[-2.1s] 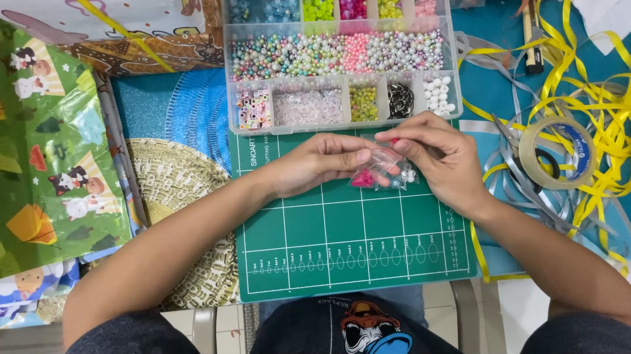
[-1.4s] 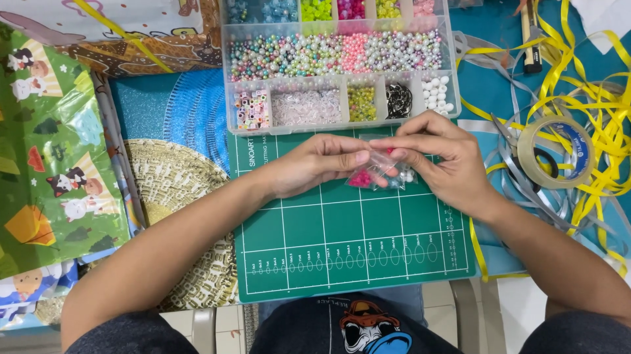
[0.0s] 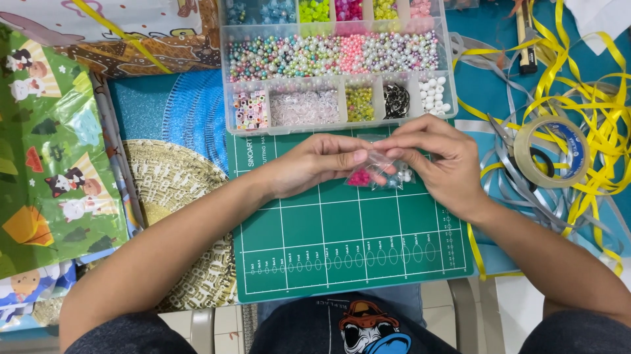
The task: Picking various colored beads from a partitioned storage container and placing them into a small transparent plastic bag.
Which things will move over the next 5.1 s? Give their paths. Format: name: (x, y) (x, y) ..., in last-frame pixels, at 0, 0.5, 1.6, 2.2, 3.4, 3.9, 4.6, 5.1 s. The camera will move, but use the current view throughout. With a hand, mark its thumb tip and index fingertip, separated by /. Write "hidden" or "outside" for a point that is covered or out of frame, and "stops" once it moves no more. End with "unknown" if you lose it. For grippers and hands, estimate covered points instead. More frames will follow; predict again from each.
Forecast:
right hand: (389, 148)/(382, 140) (388, 147)/(388, 126) (387, 148)/(385, 116) (398, 143)/(381, 129) (349, 8)/(361, 40) (337, 20)/(336, 27) (336, 12)/(338, 24) (339, 12)/(341, 13)

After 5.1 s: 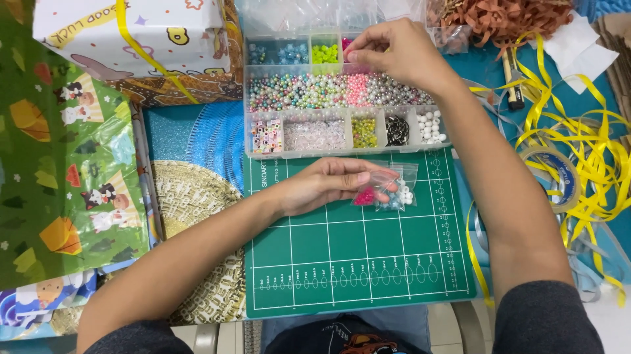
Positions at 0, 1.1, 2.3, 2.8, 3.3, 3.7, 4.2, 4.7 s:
right hand: (347, 56)/(349, 56) (393, 180)/(392, 171) (397, 174)/(397, 169) (400, 169)/(395, 167) (397, 173)/(391, 171) (394, 176)/(392, 174) (403, 167)/(399, 158) (394, 175)/(400, 137)

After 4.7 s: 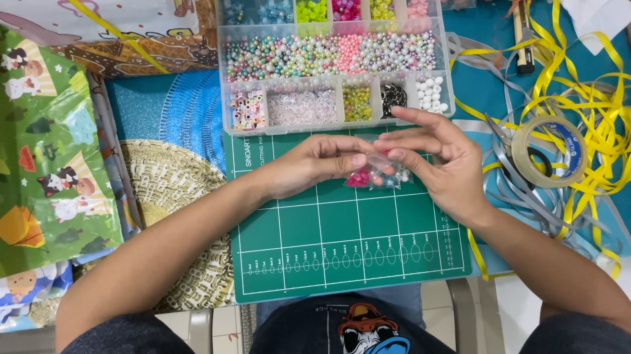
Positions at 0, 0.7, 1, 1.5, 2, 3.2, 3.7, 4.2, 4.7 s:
right hand: (389, 151)/(395, 107) (398, 143)/(384, 133) (385, 75)/(373, 64) outside/(341, 1) outside/(345, 24) (343, 4)/(363, 32) (338, 17)/(340, 18) (346, 12)/(346, 10) outside/(351, 6)

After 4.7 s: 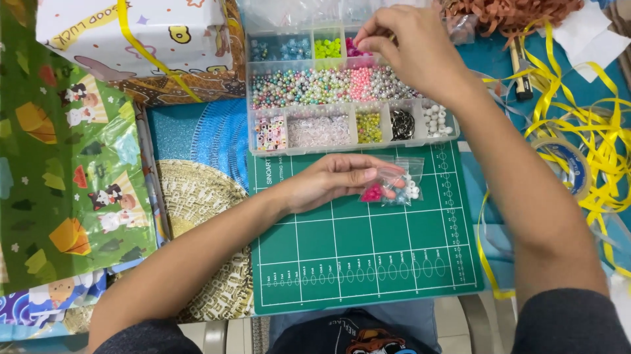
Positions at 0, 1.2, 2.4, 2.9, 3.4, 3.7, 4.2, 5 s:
pinch of magenta beads: (355, 46) hidden (395, 165) (395, 163) (397, 163) (396, 164) (395, 166) hidden
right hand: (361, 39)/(363, 45) (399, 164)/(392, 161) (398, 166)/(388, 154) (399, 164)/(404, 137) (402, 163)/(403, 145) (400, 163)/(402, 148) (403, 165)/(403, 154) (394, 166)/(390, 146)

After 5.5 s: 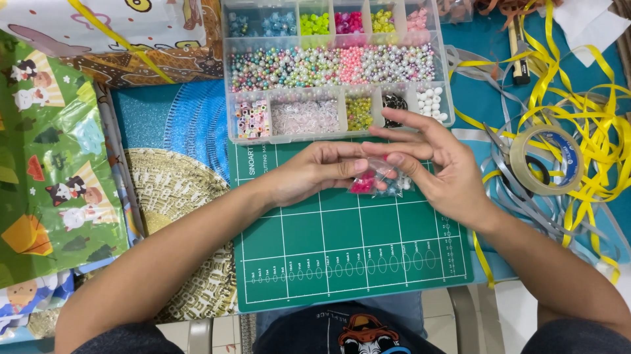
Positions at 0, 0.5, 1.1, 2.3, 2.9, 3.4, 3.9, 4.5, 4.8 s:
right hand: (387, 160)/(386, 113) (390, 130)/(368, 119) (329, 24)/(318, 31) (323, 29)/(318, 29) (315, 31)/(317, 22) (327, 16)/(317, 14) outside (370, 5)/(358, 11) (379, 4)/(370, 20)

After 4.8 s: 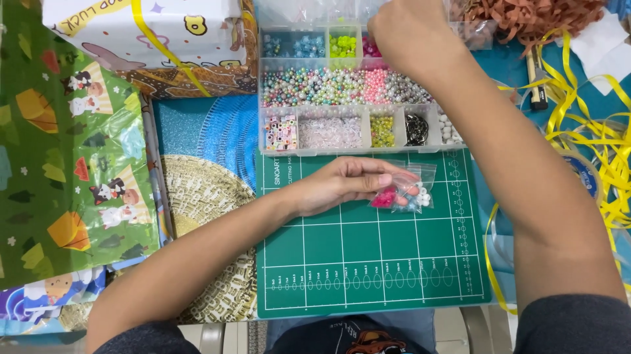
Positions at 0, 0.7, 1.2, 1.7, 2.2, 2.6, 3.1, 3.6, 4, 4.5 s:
pinch of magenta beads: hidden (367, 50) (372, 41) hidden hidden hidden hidden (418, 170) (413, 173) hidden
right hand: (405, 31)/(395, 45) (368, 57)/(375, 52) (380, 35)/(375, 36) (414, 122)/(411, 115) (413, 168)/(404, 159) (412, 168)/(399, 160) (414, 172)/(399, 164) (419, 170)/(408, 139) (415, 171)/(410, 129) (417, 172)/(412, 144)

